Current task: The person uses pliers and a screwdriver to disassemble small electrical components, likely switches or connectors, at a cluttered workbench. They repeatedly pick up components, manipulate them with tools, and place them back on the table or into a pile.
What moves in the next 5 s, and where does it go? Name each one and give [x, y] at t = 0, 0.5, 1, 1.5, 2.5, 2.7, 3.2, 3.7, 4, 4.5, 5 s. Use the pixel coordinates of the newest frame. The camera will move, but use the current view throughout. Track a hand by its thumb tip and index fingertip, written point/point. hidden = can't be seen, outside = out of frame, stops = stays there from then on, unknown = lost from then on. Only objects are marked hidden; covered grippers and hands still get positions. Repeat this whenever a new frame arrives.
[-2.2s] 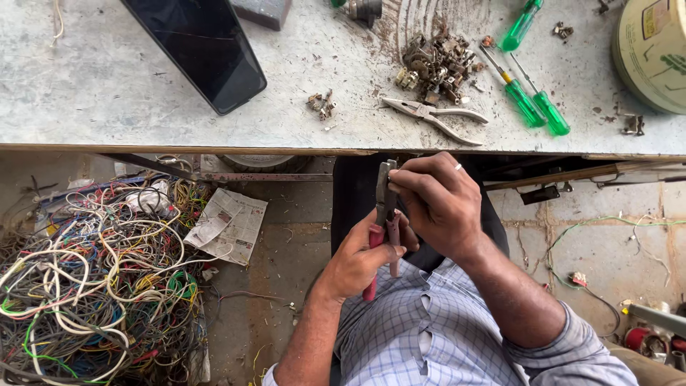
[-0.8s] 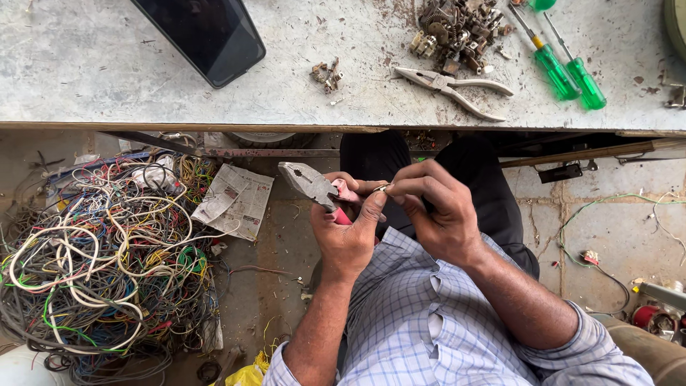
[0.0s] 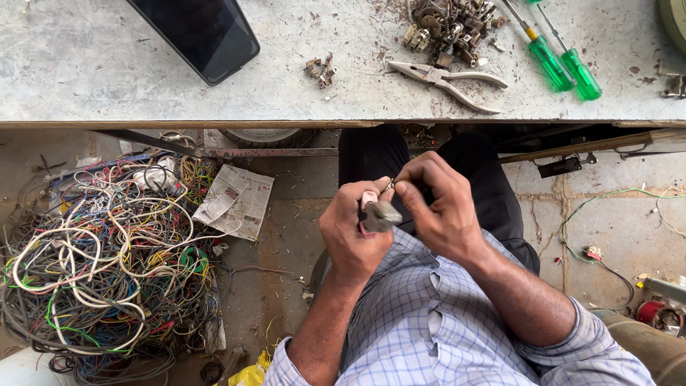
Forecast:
red-handled pliers: [375, 214] [331, 178] [332, 179] [323, 184] [327, 185] [328, 185] [330, 181] [331, 182] [332, 181] [326, 178] [324, 179]
left hand: [396, 192]/[376, 187] [380, 188]/[362, 175] [382, 192]/[367, 178] [380, 188]/[357, 176] [384, 191]/[363, 177] [383, 190]/[364, 176] [386, 189]/[369, 179] [385, 190]/[371, 178] [385, 193]/[371, 176] [381, 186]/[361, 170] [380, 188]/[359, 172]
right hand: [399, 186]/[405, 182] [421, 178]/[415, 173] [394, 198]/[394, 189] [388, 203]/[395, 187] [397, 195]/[403, 184] [397, 195]/[402, 184] [400, 190]/[402, 179] [395, 196]/[399, 188] [394, 195]/[397, 187] [457, 139]/[465, 128] [573, 67]/[560, 52]

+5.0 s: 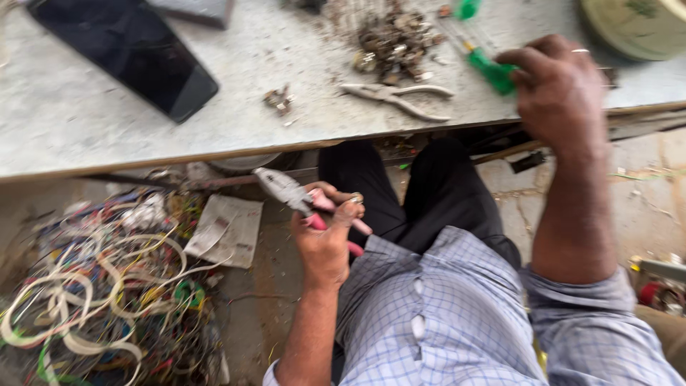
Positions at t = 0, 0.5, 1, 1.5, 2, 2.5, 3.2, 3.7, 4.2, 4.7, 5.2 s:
red-handled pliers: [301, 202] [299, 206] [307, 206] [315, 213] [309, 220] [300, 216] [306, 213] [304, 220] [304, 205] stops
small green screwdriver with bare steel shaft: [514, 64] [518, 140] [404, 214] [402, 211] [394, 215] [394, 219] [400, 218] [396, 216] [406, 212] [398, 201] [393, 209]
left hand: [354, 203]/[334, 190] [353, 204]/[333, 191] [353, 206]/[343, 188] [355, 209]/[355, 201] [350, 210]/[347, 202] stops
right hand: [517, 73]/[503, 61] [521, 145]/[513, 134] [413, 225]/[394, 206] [428, 229]/[394, 208] [417, 224]/[386, 209] [424, 227]/[387, 208] [410, 225]/[390, 209] [420, 229]/[391, 209] [413, 215]/[393, 210] [423, 202]/[392, 198] [424, 219]/[388, 203]

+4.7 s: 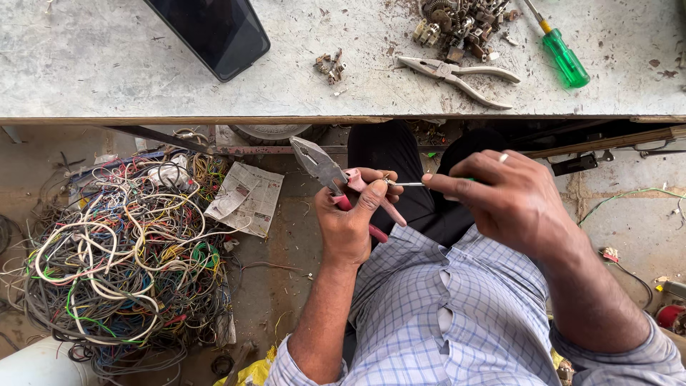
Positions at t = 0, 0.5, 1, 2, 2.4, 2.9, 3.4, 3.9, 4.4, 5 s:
red-handled pliers: [334, 179] [331, 180] [328, 181] [323, 188] [318, 184] [315, 187] [303, 178] [322, 172] [326, 168] [352, 161]
small green screwdriver with bare steel shaft: [438, 186] [435, 193] [429, 197] [424, 204] [421, 202] [417, 200] [634, 114] [614, 53] stops
small brass switch contact: [386, 180] [384, 177] [382, 176] [373, 175] [368, 173] [366, 171] [353, 164] [370, 167] [360, 157] hidden
left hand: [380, 183]/[382, 178] [379, 183]/[381, 178] [376, 181]/[379, 176] [371, 181]/[369, 178] [364, 175]/[363, 171] [362, 174]/[361, 169] [350, 166]/[348, 163] [362, 167]/[354, 173] [355, 163]/[365, 162] [374, 170]/[378, 158]
right hand: [463, 189]/[431, 182] [463, 208]/[427, 186] [442, 208]/[421, 192] [427, 207]/[414, 191] [424, 210]/[404, 193] [417, 207]/[401, 188] [584, 89]/[574, 85] [515, 107]/[503, 95] [374, 156]/[371, 146] [376, 35]/[367, 26]

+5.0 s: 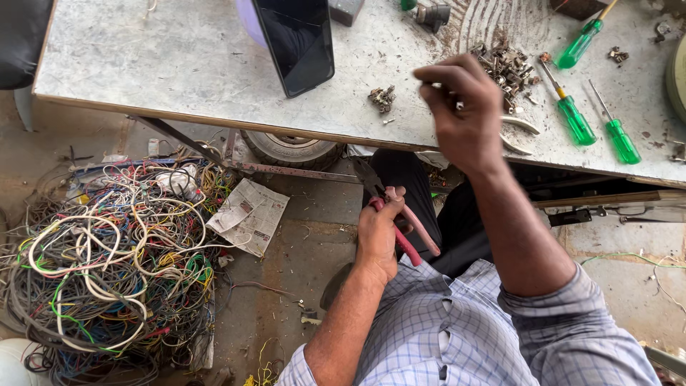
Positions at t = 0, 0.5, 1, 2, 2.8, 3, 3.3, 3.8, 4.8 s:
red-handled pliers: [376, 191] [388, 198] [404, 197] [407, 198] [418, 198] [424, 202] [431, 208] stops
small metal switch terminal: hidden hidden hidden hidden hidden hidden [466, 179] [458, 177] [451, 174]
left hand: [397, 201]/[400, 191] [410, 226]/[415, 200] [417, 225]/[424, 211] [416, 230]/[425, 210] [422, 233]/[432, 217] [424, 237]/[437, 215] [429, 240]/[443, 213] [434, 245]/[444, 218] [434, 242]/[445, 226]
right hand: [423, 86]/[417, 78] [539, 100]/[536, 90] [504, 107]/[513, 102] [508, 111]/[512, 101] [534, 102]/[540, 101] [504, 143]/[510, 139] [472, 184]/[476, 174] [471, 181]/[474, 173] [457, 180]/[463, 172]

